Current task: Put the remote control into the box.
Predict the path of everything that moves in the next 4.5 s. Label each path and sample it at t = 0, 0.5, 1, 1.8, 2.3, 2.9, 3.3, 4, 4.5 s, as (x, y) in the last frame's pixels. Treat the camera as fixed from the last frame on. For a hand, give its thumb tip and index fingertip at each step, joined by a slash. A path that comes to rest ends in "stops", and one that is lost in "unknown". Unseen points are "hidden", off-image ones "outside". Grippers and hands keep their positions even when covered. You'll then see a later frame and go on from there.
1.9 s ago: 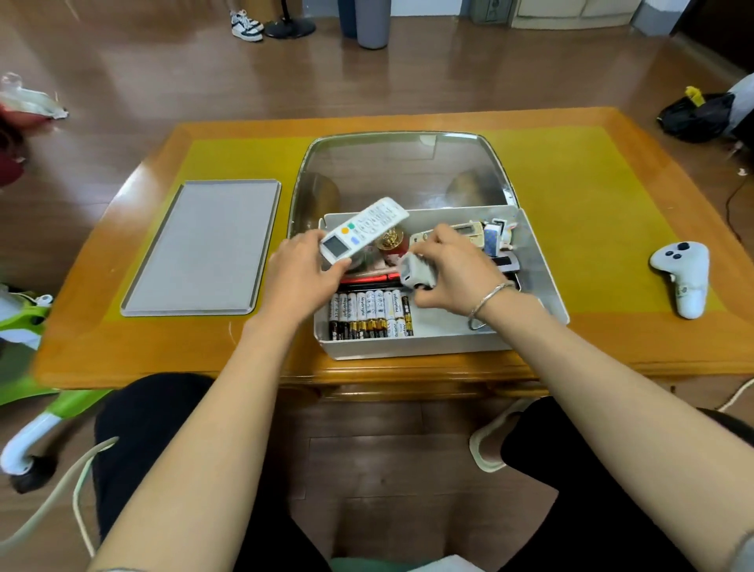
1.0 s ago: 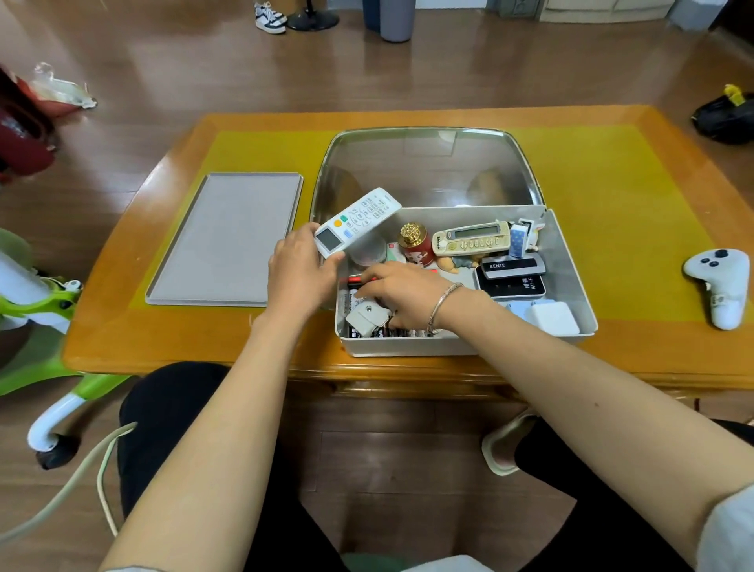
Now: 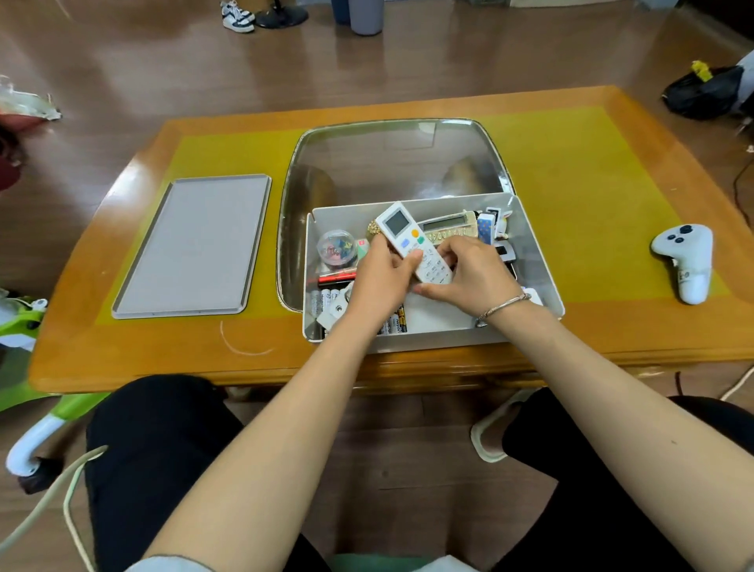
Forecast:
white remote control: (413, 244) (423, 284) (434, 300) (442, 288) (443, 290) (438, 296) stops
cream remote control: (447, 226) (447, 226) (447, 226) (447, 226) (447, 226) (447, 226) (435, 232) (436, 224) (416, 265)
slim black and silver case: (504, 250) (479, 257) (481, 258) (485, 258) (488, 258) (477, 260) (481, 263) (492, 269) (492, 269)
left hand: (415, 252)/(403, 244) (423, 273)/(410, 280) (430, 282)/(426, 280) (488, 317)/(462, 306) (488, 323)/(462, 308) (391, 288)/(384, 255) (371, 298)/(367, 266) (375, 281)/(364, 249) (406, 266)/(404, 267)
right hand: (412, 290)/(438, 263) (501, 261)/(495, 253) (497, 268)/(490, 262) (495, 272)/(489, 268) (494, 273)/(489, 271) (487, 271)/(479, 260) (447, 241)/(447, 206) (440, 243)/(446, 201) (433, 274)/(420, 229)

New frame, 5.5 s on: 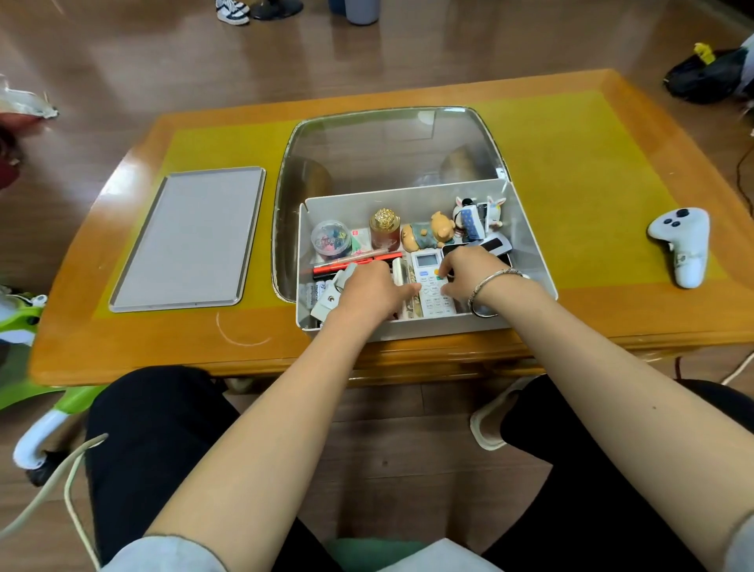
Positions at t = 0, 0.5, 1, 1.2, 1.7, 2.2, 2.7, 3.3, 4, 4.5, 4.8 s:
grey and white gadget: (332, 295) (332, 295) (344, 278) (349, 272) (346, 280) (358, 242) (372, 243) (368, 245) (364, 256) stops
small blue patterned pack: (471, 222) (471, 222) (471, 222) (471, 222) (471, 222) (471, 221) (466, 215) (469, 220) (468, 294) (471, 299) (472, 301)
left hand: (419, 286)/(393, 295) (407, 291)/(387, 278) (377, 274)/(351, 240) (365, 280)/(343, 242) (367, 283)/(347, 267) (396, 252)/(378, 227) (401, 263)/(383, 235) stops
right hand: (445, 284)/(440, 274) (442, 291)/(433, 276) (409, 287)/(439, 270) (392, 294)/(432, 277) (440, 261)/(452, 262) (478, 229)/(483, 221) (459, 222)/(474, 202) (462, 230)/(473, 216) (460, 293)/(462, 278) (467, 290)/(464, 286) (466, 299)/(470, 289)

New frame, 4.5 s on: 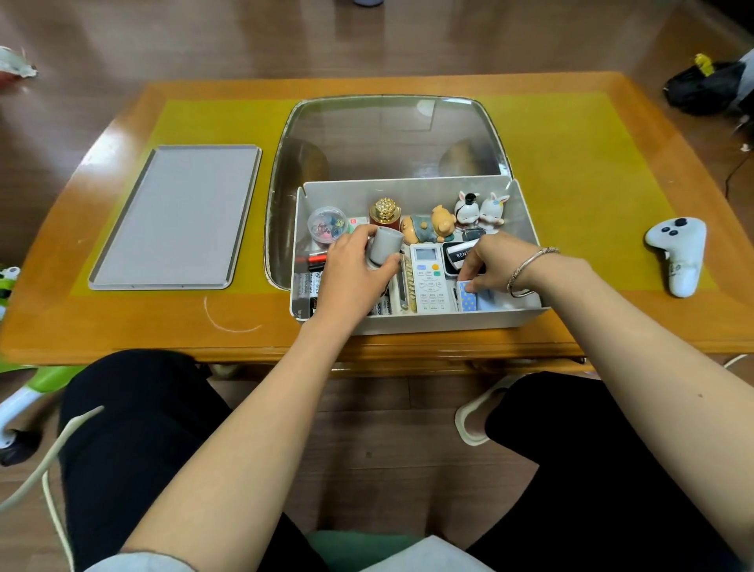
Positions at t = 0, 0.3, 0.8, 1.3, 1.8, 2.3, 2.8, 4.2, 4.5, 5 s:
flat black device with silver rim: (456, 265) (456, 265) (456, 265) (456, 265) (456, 265) (456, 265) (469, 262) (468, 254) (460, 254) (458, 255)
right hand: (465, 287)/(462, 282) (463, 296)/(467, 286) (475, 261)/(465, 239) (470, 271)/(468, 245) (443, 287)/(451, 264) (460, 307)/(456, 282) (471, 255)/(469, 227) (478, 265)/(476, 263) (453, 275)/(456, 266) (453, 272)/(456, 261)

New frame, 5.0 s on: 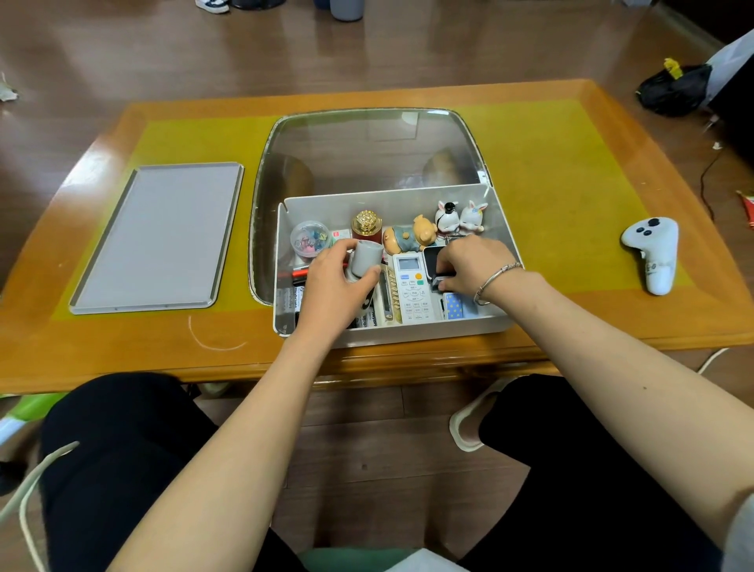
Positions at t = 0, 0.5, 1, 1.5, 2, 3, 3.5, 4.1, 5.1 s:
grey and white gadget: (364, 261) (370, 258) (381, 251) (402, 250) (426, 228) (453, 255) (456, 255) stops
flat black device with silver rim: (437, 264) (441, 262) (445, 269) (450, 277) (458, 288) stops
left hand: (379, 265)/(362, 240) (373, 256)/(355, 234) (370, 257)/(359, 229) (376, 248)/(377, 250) (425, 268)/(407, 246) (460, 299)/(435, 268) (431, 292)/(407, 262) (427, 323)/(395, 281) (238, 293)/(214, 275)
right hand: (436, 280)/(438, 270) (427, 262)/(434, 245) (396, 279)/(389, 242) (423, 256)/(419, 235) (424, 234)/(435, 215) (468, 252)/(450, 242) (481, 257)/(449, 234) (462, 288)/(444, 279) (386, 290)/(391, 284)

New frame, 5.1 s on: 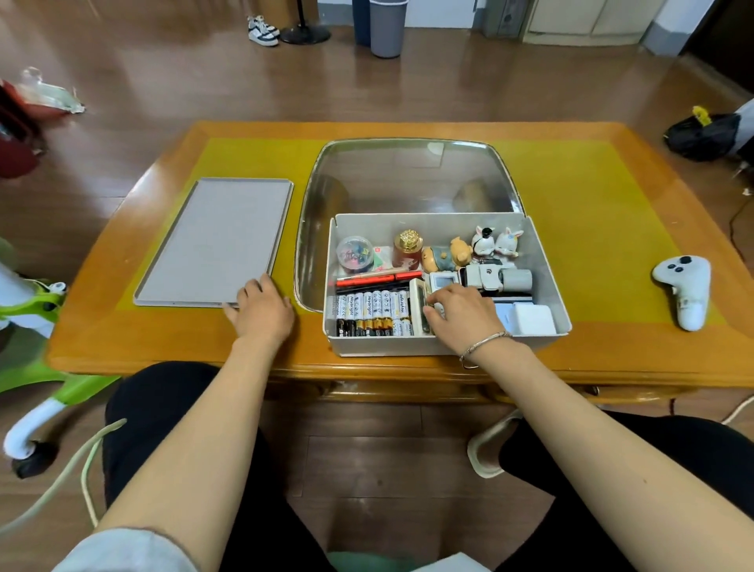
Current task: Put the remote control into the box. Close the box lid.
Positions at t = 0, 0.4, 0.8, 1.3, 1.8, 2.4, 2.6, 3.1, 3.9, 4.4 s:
grey box lid: (218, 241) (226, 255) (211, 219) (411, 108) (491, 103) (465, 160) (450, 212) (438, 271) (439, 268) (432, 230)
grey storage box: (443, 285) (443, 285) (443, 285) (443, 285) (443, 285) (443, 285) (443, 285) (443, 285) (442, 337) (436, 289)
left hand: (285, 297)/(264, 279) (277, 304)/(272, 291) (243, 251)/(259, 230) (311, 132)/(329, 108) (354, 79)/(347, 61) (329, 168)/(325, 174) (329, 202)/(324, 209) (334, 262)/(319, 264) (342, 261)/(330, 241) (343, 224)/(335, 212)
right hand: (426, 304)/(429, 299) (434, 302)/(426, 306) (434, 293)/(427, 283) (487, 222)/(486, 199) (580, 148)/(610, 154) (585, 169)/(575, 202) (560, 212)/(564, 219) (541, 267)/(547, 269) (547, 271)/(549, 253) (532, 235)/(535, 221)

